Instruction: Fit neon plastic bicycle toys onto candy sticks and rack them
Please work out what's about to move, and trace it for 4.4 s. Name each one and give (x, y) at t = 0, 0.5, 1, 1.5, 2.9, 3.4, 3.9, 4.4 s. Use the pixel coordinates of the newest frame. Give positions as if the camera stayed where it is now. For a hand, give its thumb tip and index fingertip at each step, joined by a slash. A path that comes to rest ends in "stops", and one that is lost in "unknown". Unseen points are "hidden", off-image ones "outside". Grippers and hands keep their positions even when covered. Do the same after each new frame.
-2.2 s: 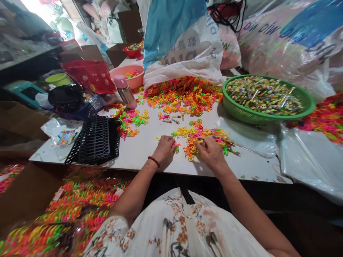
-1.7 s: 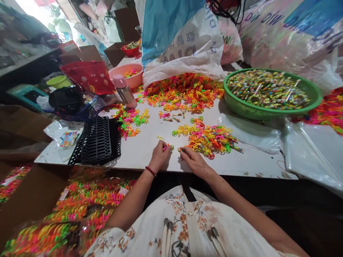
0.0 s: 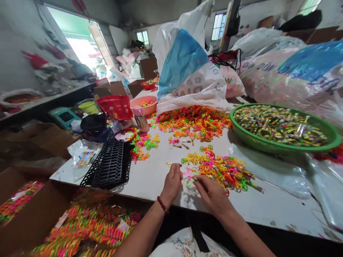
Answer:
green toy bicycle: hidden (151, 143) (161, 144) (164, 154) (172, 173) (175, 175) stops
candy stick: hidden hidden hidden (182, 157) (179, 173) (181, 175) (182, 176) (183, 179)
left hand: (179, 167)/(183, 169) (151, 153)/(152, 149) (161, 142)/(159, 141) (160, 152)/(158, 150) (169, 167)/(168, 170) (173, 168)/(173, 166) (174, 169)/(174, 166) (175, 169)/(175, 169)
right hand: (199, 182)/(196, 181) (204, 169)/(202, 165) (177, 152)/(175, 148) (178, 158)/(181, 161) (176, 176)/(174, 169) (177, 177)/(178, 176) (179, 178)/(179, 177) (179, 182)/(180, 184)

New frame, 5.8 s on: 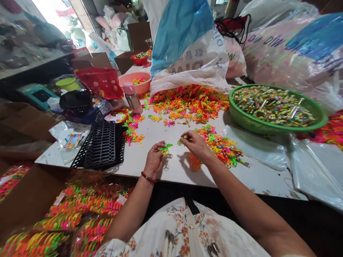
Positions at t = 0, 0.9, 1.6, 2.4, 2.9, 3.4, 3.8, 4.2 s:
green toy bicycle: (166, 149) (177, 157) (179, 158) (185, 150) hidden hidden hidden hidden
pink and orange toy bicycle: (169, 123) (169, 123) (169, 123) (169, 123) (169, 122) (157, 135) (167, 148) (175, 154)
candy stick: (185, 137) (185, 155) (185, 158) (194, 151) hidden hidden hidden hidden
candy stick: hidden hidden hidden hidden (183, 121) (185, 136) (188, 153) (184, 154)
left hand: (168, 152)/(164, 148) (177, 147)/(174, 151) (177, 148)/(175, 153) (180, 136)/(181, 143) (172, 124)/(169, 125) (161, 136)/(158, 136) (168, 144)/(166, 145) (177, 149)/(172, 147)
right hand: (181, 138)/(181, 139) (184, 157)/(183, 157) (184, 160)/(182, 159) (195, 152)/(191, 150) (186, 126)/(186, 128) (173, 121)/(174, 121) (184, 154)/(186, 154) (186, 156)/(181, 151)

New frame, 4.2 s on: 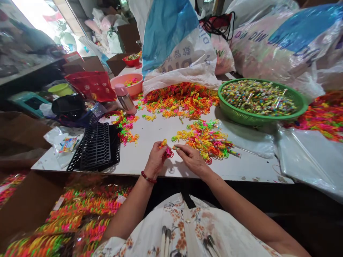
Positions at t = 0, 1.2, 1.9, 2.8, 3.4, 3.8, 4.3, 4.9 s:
pink and orange toy bicycle: (168, 150) (171, 155) (181, 132) (169, 144) (169, 143) (169, 141) (168, 151) (169, 150)
candy stick: (176, 148) (175, 157) hidden (174, 149) (174, 149) (174, 147) (175, 156) (175, 158)
left hand: (169, 145)/(164, 144) (170, 144)/(168, 147) (181, 127)/(182, 132) (172, 139)/(170, 142) (171, 137)/(169, 140) (169, 136)/(169, 138) (169, 144)/(168, 147) (169, 145)/(169, 150)
right hand: (177, 150)/(173, 147) (174, 160)/(173, 163) (203, 137)/(200, 134) (226, 128)/(222, 130) (215, 122)/(216, 123) (199, 125)/(199, 122) (172, 145)/(171, 142) (175, 150)/(169, 146)

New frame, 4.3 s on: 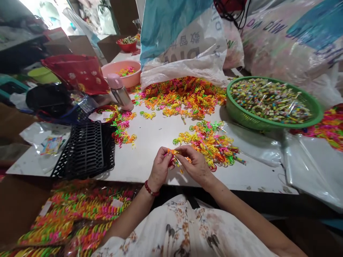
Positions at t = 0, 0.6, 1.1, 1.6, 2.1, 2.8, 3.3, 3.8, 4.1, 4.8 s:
yellow toy bicycle: (147, 115) (147, 115) (147, 115) (147, 115) (147, 115) (150, 114) (151, 131) (158, 145) (163, 151) (169, 155)
candy stick: (183, 120) (183, 120) (183, 120) (183, 120) (183, 120) (183, 120) (176, 130) (168, 143) (171, 147) (174, 154)
left hand: (173, 153)/(171, 155) (173, 154)/(172, 158) (171, 155)/(174, 161) (176, 159)/(175, 163) (175, 159)/(175, 165) (156, 117)/(156, 115) (151, 127)/(150, 130) (158, 140)/(157, 137) (161, 141)/(162, 144) (168, 145)/(167, 146)
right hand: (176, 155)/(175, 151) (180, 161)/(174, 156) (176, 159)/(174, 159) (178, 160)/(177, 161) (177, 161)/(176, 164) (198, 123)/(197, 126) unknown

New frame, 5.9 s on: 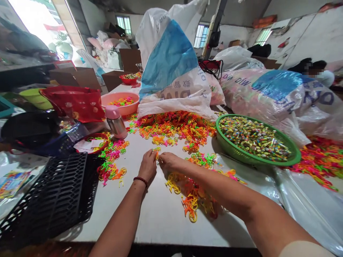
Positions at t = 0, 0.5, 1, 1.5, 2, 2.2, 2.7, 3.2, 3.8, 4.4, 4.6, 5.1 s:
orange toy bicycle: (157, 152) (157, 152) (154, 161) (154, 162) (150, 188) (156, 196) (164, 205) (164, 205) (168, 209) hidden hidden hidden
yellow and green toy bicycle: hidden hidden hidden (164, 159) (164, 159) (164, 159) (164, 159) (164, 159) (164, 159) (165, 156) (158, 160) (155, 185)
candy stick: hidden hidden hidden (188, 162) (172, 186) (171, 194) (174, 201) (174, 203) (176, 208) hidden hidden hidden
left hand: (155, 158)/(158, 152) (156, 155)/(158, 153) (154, 159)/(152, 160) (155, 162)/(152, 163) (149, 173)/(147, 175) (155, 180)/(152, 181) (165, 187)/(162, 184) (165, 188)/(162, 184) (170, 188)/(168, 186) (169, 160)/(167, 157) (157, 158)/(158, 155) (158, 190)/(155, 185)

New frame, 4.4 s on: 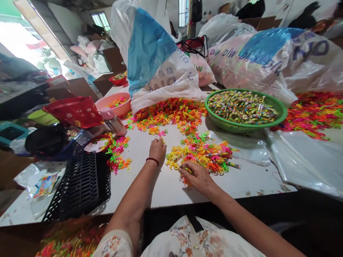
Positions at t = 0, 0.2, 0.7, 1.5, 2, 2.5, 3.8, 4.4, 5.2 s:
black plastic rack: (80, 182) (80, 182) (80, 182) (80, 182) (80, 182) (80, 182) (80, 182) (31, 166) (151, 177)
yellow and green toy bicycle: (162, 143) (156, 147) (153, 165) (172, 180) (161, 173) (164, 178) (165, 187) hidden hidden
candy stick: hidden (175, 178) (179, 174) (174, 174) (170, 173) (172, 176) (171, 184) hidden hidden
left hand: (166, 146)/(164, 143) (155, 145)/(155, 143) (156, 168)/(153, 165) (171, 171)/(171, 171) (157, 165)/(156, 165) (161, 168)/(160, 167) (141, 170)/(144, 173) (49, 191)/(48, 184) (139, 179)/(139, 177)
right hand: (181, 169)/(181, 171) (180, 166)/(178, 167) (174, 179)/(173, 176) (167, 182)/(167, 181) (171, 178)/(166, 170) (168, 179)/(166, 176) (171, 190)/(167, 184) unknown

